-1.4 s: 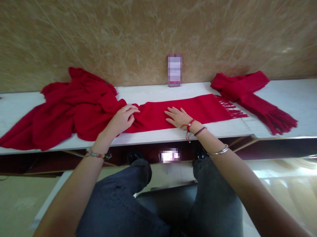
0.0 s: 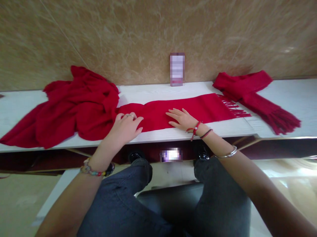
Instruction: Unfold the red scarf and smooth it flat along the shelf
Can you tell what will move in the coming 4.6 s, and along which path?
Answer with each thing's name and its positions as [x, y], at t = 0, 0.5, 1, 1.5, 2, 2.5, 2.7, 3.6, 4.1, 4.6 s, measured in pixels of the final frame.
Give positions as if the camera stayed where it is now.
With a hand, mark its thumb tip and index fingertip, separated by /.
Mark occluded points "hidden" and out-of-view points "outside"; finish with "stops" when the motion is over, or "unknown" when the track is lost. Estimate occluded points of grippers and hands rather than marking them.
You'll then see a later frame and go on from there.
left hand: [140, 125]/[142, 119] [153, 127]/[157, 120] [160, 121]/[162, 111] unknown
right hand: [170, 122]/[165, 114] [169, 124]/[166, 115] [165, 119]/[165, 110] [199, 111]/[196, 106] [170, 122]/[168, 114] [207, 110]/[206, 104] [189, 112]/[186, 104] [185, 109]/[183, 103] [189, 111]/[187, 105] [197, 106]/[195, 100]

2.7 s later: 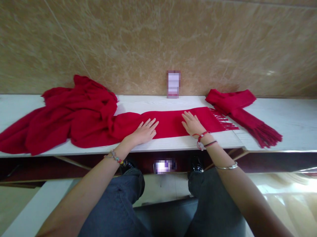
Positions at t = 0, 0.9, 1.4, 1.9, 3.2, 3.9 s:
right hand: [183, 123]/[181, 116] [180, 120]/[178, 114] [184, 122]/[182, 117] [191, 118]/[190, 112] [166, 129]/[163, 121] [199, 121]/[199, 116]

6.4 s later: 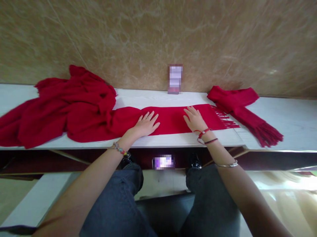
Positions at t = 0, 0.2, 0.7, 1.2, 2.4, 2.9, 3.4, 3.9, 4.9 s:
right hand: [185, 117]/[183, 111] [164, 127]/[161, 119] [195, 121]/[193, 115] [176, 122]/[173, 114] [185, 120]/[181, 113] [185, 122]/[182, 116] [193, 120]/[190, 113] [182, 123]/[180, 117] [168, 120]/[167, 114]

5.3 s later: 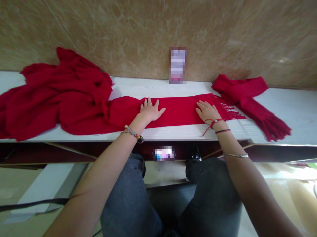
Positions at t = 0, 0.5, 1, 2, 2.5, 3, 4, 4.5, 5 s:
left hand: [165, 108]/[157, 100] [163, 108]/[155, 100] [163, 106]/[158, 99] [163, 106]/[159, 100] [163, 106]/[159, 100] [164, 113]/[160, 105] [159, 114]/[159, 106] [160, 114]/[159, 106] unknown
right hand: [196, 109]/[195, 103] [207, 109]/[206, 104] [165, 102]/[164, 95] [200, 101]/[201, 95] [182, 116]/[180, 109] [177, 118]/[175, 110] [169, 117]/[168, 107] [214, 112]/[212, 106] [174, 113]/[172, 105]

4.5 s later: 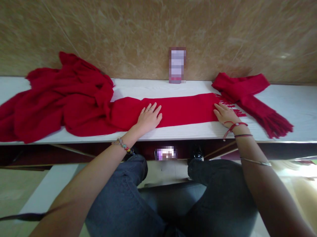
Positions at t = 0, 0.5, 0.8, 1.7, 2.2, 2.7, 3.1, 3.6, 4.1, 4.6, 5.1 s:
right hand: [214, 110]/[213, 105] [175, 113]/[173, 105] [184, 113]/[181, 107] [172, 112]/[170, 106] [212, 110]/[211, 105] [171, 111]/[169, 104] [207, 106]/[206, 101] [176, 102]/[175, 95] [189, 102]/[188, 98] [208, 98]/[208, 93] [178, 119]/[175, 112]

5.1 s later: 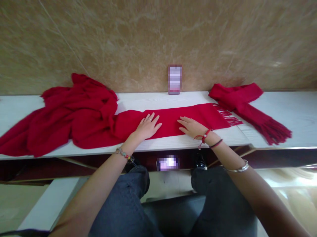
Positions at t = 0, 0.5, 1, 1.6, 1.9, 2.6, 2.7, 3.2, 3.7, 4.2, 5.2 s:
long red fringed scarf: [163, 123] [160, 124] [155, 125] [153, 125] [151, 125] [152, 125] [152, 125] [151, 125] [149, 125] [149, 124] [152, 124]
left hand: [161, 123]/[158, 116] [132, 118]/[127, 113] [113, 118]/[111, 110] [104, 122]/[117, 117] [85, 105]/[90, 102] [101, 136]/[114, 126] [107, 138]/[119, 128] [123, 140]/[128, 136] [122, 138]/[127, 137] [123, 141]/[122, 142] [150, 136]/[154, 127]
right hand: [178, 128]/[176, 121] [184, 129]/[180, 122] [172, 131]/[168, 121] [169, 132]/[165, 125] [169, 132]/[165, 125] [170, 132]/[165, 125] [169, 133]/[164, 126] [166, 136]/[161, 135] [167, 133]/[165, 137] [168, 130]/[166, 132] [164, 140]/[158, 132]

